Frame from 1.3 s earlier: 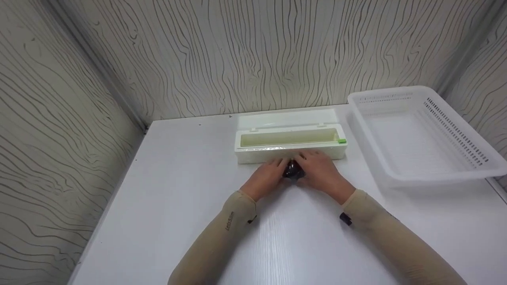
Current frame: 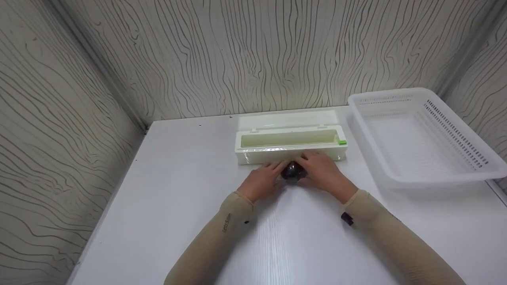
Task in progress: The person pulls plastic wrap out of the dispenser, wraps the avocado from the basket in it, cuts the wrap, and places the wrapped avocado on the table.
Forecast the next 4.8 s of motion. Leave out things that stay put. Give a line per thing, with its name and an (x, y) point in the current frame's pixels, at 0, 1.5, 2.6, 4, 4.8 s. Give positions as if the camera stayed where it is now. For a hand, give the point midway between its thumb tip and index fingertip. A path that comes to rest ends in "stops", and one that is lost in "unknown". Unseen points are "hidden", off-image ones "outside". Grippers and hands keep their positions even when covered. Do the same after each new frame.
left hand: (294, 179) (292, 185) (300, 175) (241, 137) (246, 140)
right hand: (302, 178) (300, 176) (301, 175) (302, 173) (345, 147)

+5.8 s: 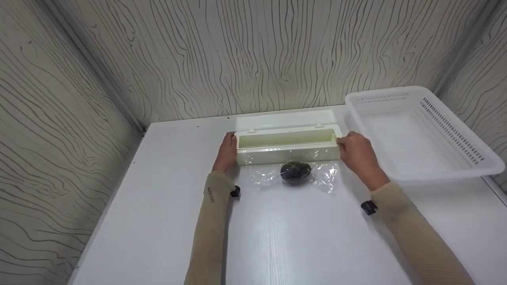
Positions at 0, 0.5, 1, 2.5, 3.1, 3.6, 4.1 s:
right hand: (344, 149) (347, 148) (344, 149) (331, 152) (326, 154) (321, 154) (320, 150)

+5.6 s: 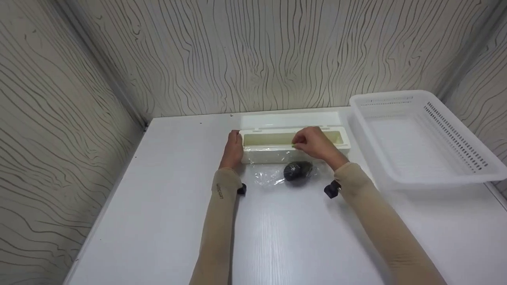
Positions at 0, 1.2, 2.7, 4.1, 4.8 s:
clear plastic wrap sheet: (286, 167) (286, 167) (270, 173) (288, 161) (262, 168)
right hand: (301, 152) (299, 150) (263, 162) (255, 169) (279, 151)

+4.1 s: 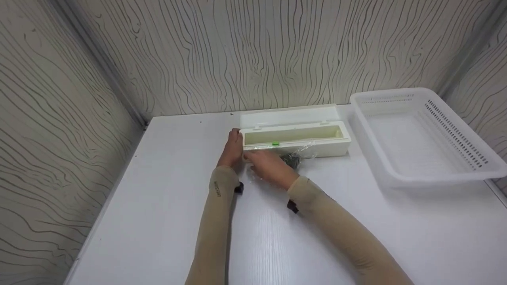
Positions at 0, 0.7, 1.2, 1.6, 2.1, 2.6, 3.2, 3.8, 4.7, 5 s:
clear plastic wrap sheet: (288, 158) (262, 165) stops
right hand: (256, 168) (279, 150) (272, 150) (268, 150) (260, 151) (261, 152) (267, 153) (264, 154) (253, 153) (254, 155)

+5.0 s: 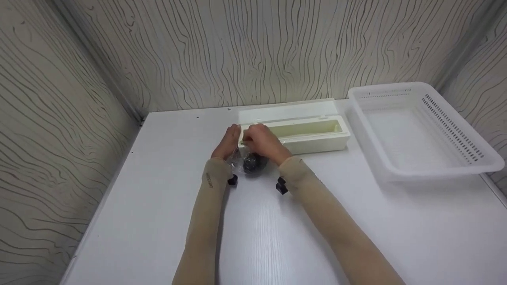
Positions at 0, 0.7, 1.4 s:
right hand: (252, 150) (253, 150) (262, 146)

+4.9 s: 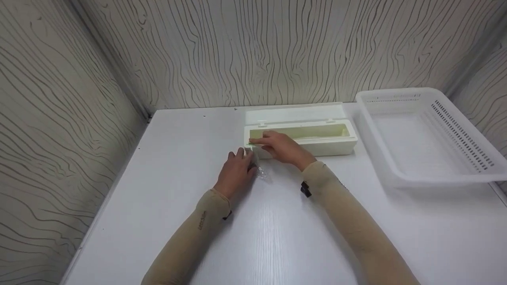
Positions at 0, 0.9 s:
clear plastic wrap sheet: (260, 168) (250, 163)
left hand: (261, 169) (250, 135)

